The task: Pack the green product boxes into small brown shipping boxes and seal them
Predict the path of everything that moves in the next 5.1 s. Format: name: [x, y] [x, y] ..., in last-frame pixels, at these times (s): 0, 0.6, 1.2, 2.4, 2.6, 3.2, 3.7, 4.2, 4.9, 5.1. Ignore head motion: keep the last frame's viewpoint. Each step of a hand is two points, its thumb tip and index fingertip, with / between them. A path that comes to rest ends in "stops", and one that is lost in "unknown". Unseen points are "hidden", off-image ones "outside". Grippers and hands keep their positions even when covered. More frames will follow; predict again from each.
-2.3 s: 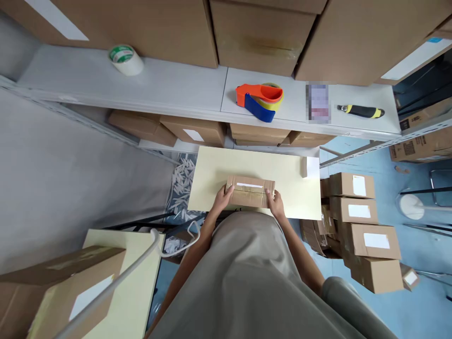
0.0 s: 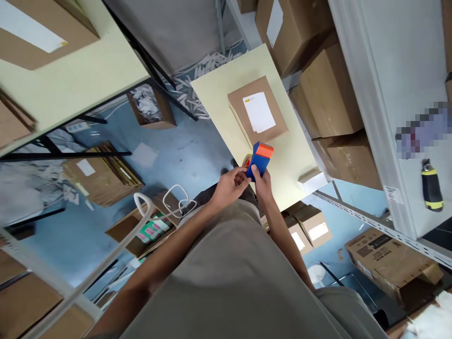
small brown shipping box: [257, 112] [257, 112] [257, 112] [263, 107] [264, 106] [268, 109] [265, 116] [262, 124] [258, 126] [252, 123]
orange and blue tape dispenser: [258, 160] [254, 178] [261, 193] [262, 169] [255, 162] [293, 157] [274, 154] [241, 149] [277, 165] [260, 159]
left hand: [249, 178]/[249, 172] [254, 162]/[250, 166] [232, 160]/[230, 160] unknown
right hand: [253, 164]/[249, 164] [251, 189]/[256, 185] [259, 197]/[264, 194] [255, 173]/[265, 171] [249, 167]/[256, 166] [285, 160]/[292, 159] [265, 158]/[273, 153] [234, 154]/[229, 152] [268, 165]/[273, 163] [251, 161]/[255, 154]

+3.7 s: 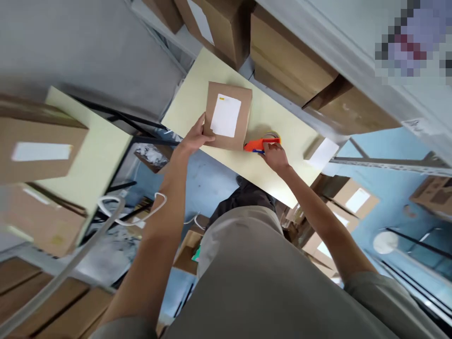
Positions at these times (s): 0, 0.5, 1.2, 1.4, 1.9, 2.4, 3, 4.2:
small brown shipping box: [227, 116] [228, 125] [223, 129] [216, 130] [201, 131] [200, 128] [197, 126] [221, 135]
orange and blue tape dispenser: [262, 145] [225, 157] [269, 154] [249, 156] [253, 168] [255, 135] [275, 128] [274, 130]
left hand: [215, 135]/[211, 109] [258, 134]/[249, 107] [250, 142]/[248, 121] [241, 147]/[243, 128] [233, 156]/[234, 143] [236, 153]/[234, 140] [236, 149]/[233, 139] [195, 120]/[196, 124]
right hand: [258, 152]/[263, 143] [225, 164]/[221, 163] [262, 158]/[268, 152] [245, 162]/[248, 153] [249, 174]/[254, 167] [245, 139]/[254, 135] [268, 132]/[274, 129] unknown

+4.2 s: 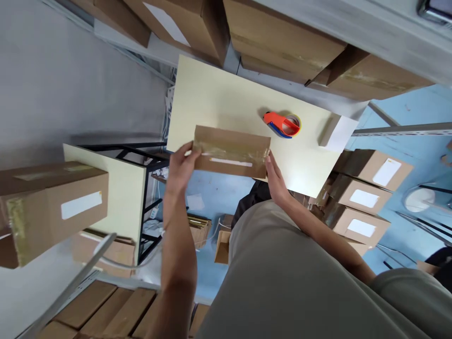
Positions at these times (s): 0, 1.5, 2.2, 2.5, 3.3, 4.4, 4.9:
small brown shipping box: [231, 153] [241, 159] [235, 167] [235, 167] [239, 151] hidden hidden
orange and blue tape dispenser: [282, 124] [282, 124] [287, 124] [342, 22] outside stops
left hand: [201, 145]/[202, 146] [226, 182]/[213, 163] [235, 170]/[219, 152] [304, 128]/[301, 67] [228, 160]/[210, 153] unknown

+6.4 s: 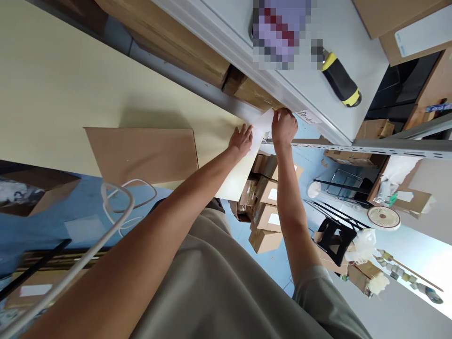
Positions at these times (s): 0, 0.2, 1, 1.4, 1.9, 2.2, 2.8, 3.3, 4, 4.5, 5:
white adhesive label: [263, 124] [262, 125] [266, 123] [284, 125] [249, 158] [206, 190] [176, 213] [164, 247] [162, 213] [177, 220] [160, 182]
left hand: [255, 150]/[256, 132] [255, 147]/[256, 131] [248, 143]/[253, 131] [250, 143]/[256, 130] [227, 163]/[231, 163] [179, 220]/[186, 216] [154, 269]/[161, 258] [151, 271]/[160, 262] [113, 225]/[110, 234] unknown
right hand: [275, 109]/[274, 112] [272, 110]/[272, 112] [282, 118]/[280, 117] [301, 126]/[295, 123] [268, 166]/[265, 171] [226, 182]/[229, 181] [195, 197]/[202, 192] [166, 247]/[169, 241] [181, 234]/[186, 232] [177, 228]/[187, 226] [173, 190]/[177, 192]

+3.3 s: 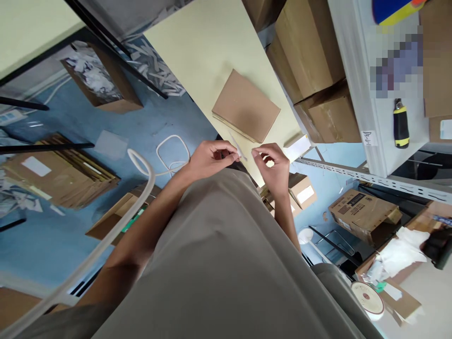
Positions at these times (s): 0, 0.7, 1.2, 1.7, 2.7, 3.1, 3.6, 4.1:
white adhesive label: [244, 153] [249, 136] [267, 139] [269, 113] [243, 121] [231, 130] [240, 130] [244, 114]
left hand: [240, 156]/[238, 160] [208, 128]/[204, 132] unknown
right hand: [254, 150]/[252, 150] [270, 146]/[267, 150] [274, 139]/[268, 149] [278, 121]/[272, 126] [265, 126]/[261, 132] [251, 136]/[245, 140] [255, 118]/[253, 122] [251, 102]/[255, 99]

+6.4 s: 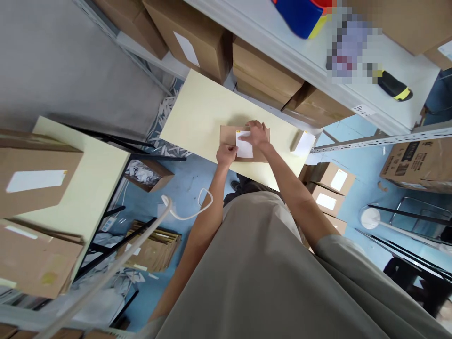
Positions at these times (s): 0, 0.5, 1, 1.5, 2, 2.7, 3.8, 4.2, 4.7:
small brown shipping box: [244, 144] [245, 142] [243, 144] [241, 143] [241, 144] [245, 144] [248, 137] [246, 152] [265, 159]
white adhesive label: [244, 144] [244, 145] [243, 147] [245, 146] [245, 146] [245, 145] [248, 129] hidden hidden
right hand: [239, 138]/[246, 125] [242, 140]/[251, 124] [244, 145]/[256, 126] [245, 151]/[264, 132] [238, 152]/[258, 132] [247, 154]/[267, 133] [267, 158]/[267, 155] [267, 163]/[266, 164] [284, 172]/[281, 176]

